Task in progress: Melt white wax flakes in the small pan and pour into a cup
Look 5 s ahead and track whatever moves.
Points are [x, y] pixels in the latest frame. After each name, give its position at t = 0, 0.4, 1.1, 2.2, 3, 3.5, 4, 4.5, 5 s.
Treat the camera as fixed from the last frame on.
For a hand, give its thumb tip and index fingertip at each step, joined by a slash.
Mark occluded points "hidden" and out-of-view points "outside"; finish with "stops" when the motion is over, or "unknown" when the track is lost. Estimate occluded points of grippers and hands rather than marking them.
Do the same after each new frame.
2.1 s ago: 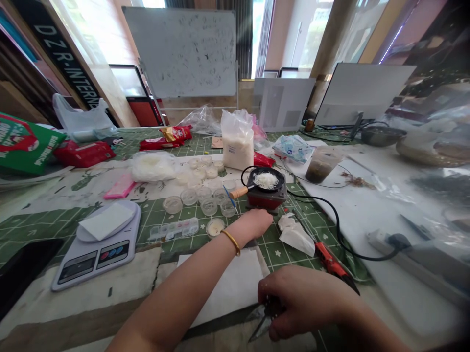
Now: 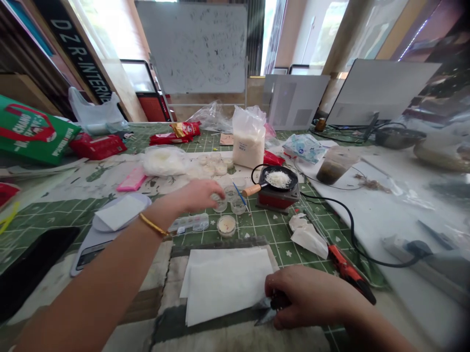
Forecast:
small clear jar of cream wax: [226, 226] [226, 226] [223, 228] [223, 237] [229, 241] [232, 243] [228, 241] [226, 237] [231, 244]
dark-handled metal snips: [272, 306] [271, 304] [275, 242] [254, 249] [263, 241] [268, 238] [257, 245] [255, 248] [263, 241]
left hand: [215, 202]/[224, 200] [226, 239]/[238, 207] [228, 247]/[225, 212] [224, 261]/[235, 227] [230, 267]/[237, 228] [235, 267]/[241, 230] [234, 268]/[239, 227] [227, 254]/[230, 223] [227, 259]/[239, 227]
right hand: [280, 327]/[272, 304] [280, 325]/[272, 305] [266, 251]/[264, 232] [251, 255]/[252, 243] [258, 247]/[260, 234] [261, 242]/[263, 228] [254, 251]/[254, 236] [250, 255]/[252, 240] [258, 249]/[261, 234]

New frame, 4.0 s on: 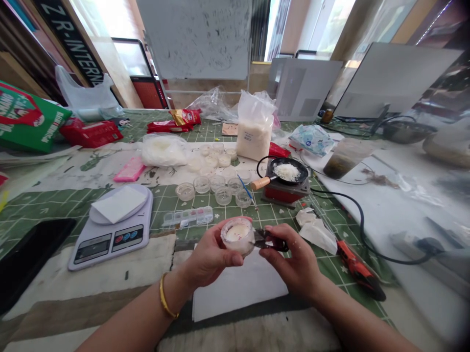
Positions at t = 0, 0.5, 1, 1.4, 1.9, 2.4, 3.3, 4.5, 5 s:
left hand: [247, 267]/[249, 222] [240, 252]/[240, 217] [240, 257]/[250, 222] [242, 258]/[249, 218] [237, 251]/[241, 219] [235, 248]/[241, 213] [235, 257]/[242, 224] [255, 259]/[244, 224] [248, 240]/[228, 217]

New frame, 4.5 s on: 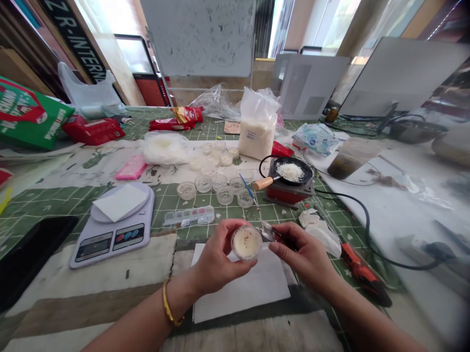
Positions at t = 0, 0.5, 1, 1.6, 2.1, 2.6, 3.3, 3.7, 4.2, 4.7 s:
small clear jar of cream wax: [246, 242] [236, 232] [239, 236] [238, 232] [246, 240] [247, 240] [243, 240] [241, 233] [246, 240] [237, 233]
dark-handled metal snips: [276, 236] [269, 242] [269, 242] [271, 238] [275, 231] [275, 232] [272, 239] [270, 241] [276, 233] [269, 242]
left hand: [257, 261]/[246, 226] [250, 241]/[230, 218] [246, 244]/[234, 222] [256, 250]/[241, 217] [257, 259]/[248, 225] [253, 257]/[248, 221] [255, 257]/[243, 226] [254, 250]/[241, 219] [255, 257]/[243, 220] [251, 246]/[235, 219]

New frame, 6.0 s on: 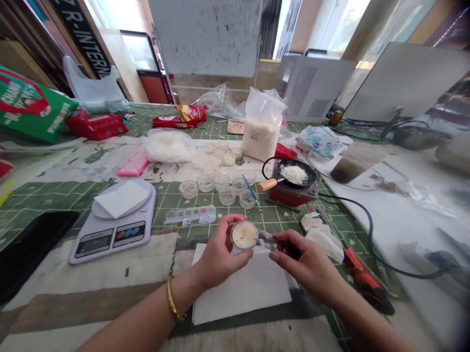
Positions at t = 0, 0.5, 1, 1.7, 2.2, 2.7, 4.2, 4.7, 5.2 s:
small clear jar of cream wax: [244, 236] [245, 237] [246, 239] [244, 240] [240, 239] [239, 237] [235, 224] stops
dark-handled metal snips: [273, 243] [280, 236] [283, 232] [275, 244] [271, 249] [270, 246] [322, 169] stops
left hand: [250, 252]/[243, 221] [253, 257]/[248, 222] [254, 259]/[249, 221] [244, 257]/[249, 220] [240, 253]/[248, 218] [238, 258]/[244, 215] [290, 167]/[312, 164] [283, 167]/[294, 170] [299, 162]/[295, 166]
right hand: [272, 252]/[271, 243] [276, 244]/[276, 236] [278, 237]/[279, 230] [269, 251]/[270, 237] [265, 258]/[266, 242] [266, 253]/[267, 239] [319, 172]/[319, 174] [320, 175]/[319, 177] [321, 173]/[318, 182]

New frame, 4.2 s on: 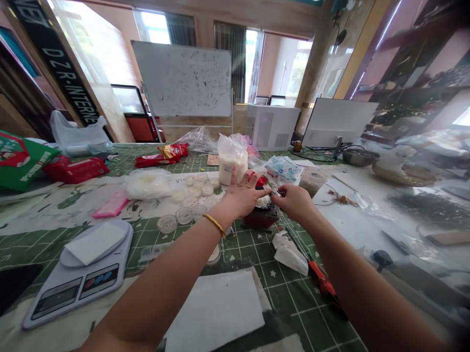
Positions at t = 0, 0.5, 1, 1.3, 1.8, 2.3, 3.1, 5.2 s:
dark-handled metal snips: [278, 194] [277, 195] [276, 196] [277, 211] [276, 268] [273, 269] [263, 262] hidden
left hand: [253, 194]/[270, 191] [249, 194]/[259, 196] [260, 190]/[258, 193] [248, 191]/[245, 195] [163, 239]/[161, 244] [173, 245]/[161, 263] [204, 268]/[212, 220] [183, 175]/[180, 170]
right hand: [274, 196]/[277, 198] [276, 199]/[278, 200] [276, 198]/[276, 204] [277, 215]/[278, 215] [276, 272]/[274, 261] [277, 272]/[277, 263] [265, 267]/[265, 257] unknown

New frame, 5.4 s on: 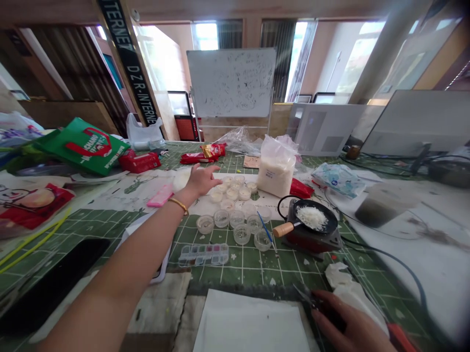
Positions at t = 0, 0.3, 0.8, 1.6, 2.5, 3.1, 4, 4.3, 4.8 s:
dark-handled metal snips: [317, 306] [317, 297] [337, 308] outside stops
crumpled white wipe: [360, 301] [360, 301] [360, 301] [343, 345] [279, 338] outside [363, 346] [390, 334] hidden
left hand: [221, 179]/[220, 171] [217, 210]/[223, 195] outside/[224, 315] outside/[315, 295] [282, 316]/[283, 328] outside outside/[293, 342] [250, 340]/[255, 332] [241, 316]/[244, 308]
right hand: [316, 308]/[309, 293] [319, 306]/[313, 291] [334, 322]/[328, 300] [352, 343]/[342, 338] outside/[271, 321] outside outside outside/[411, 345] [283, 258]/[284, 260]

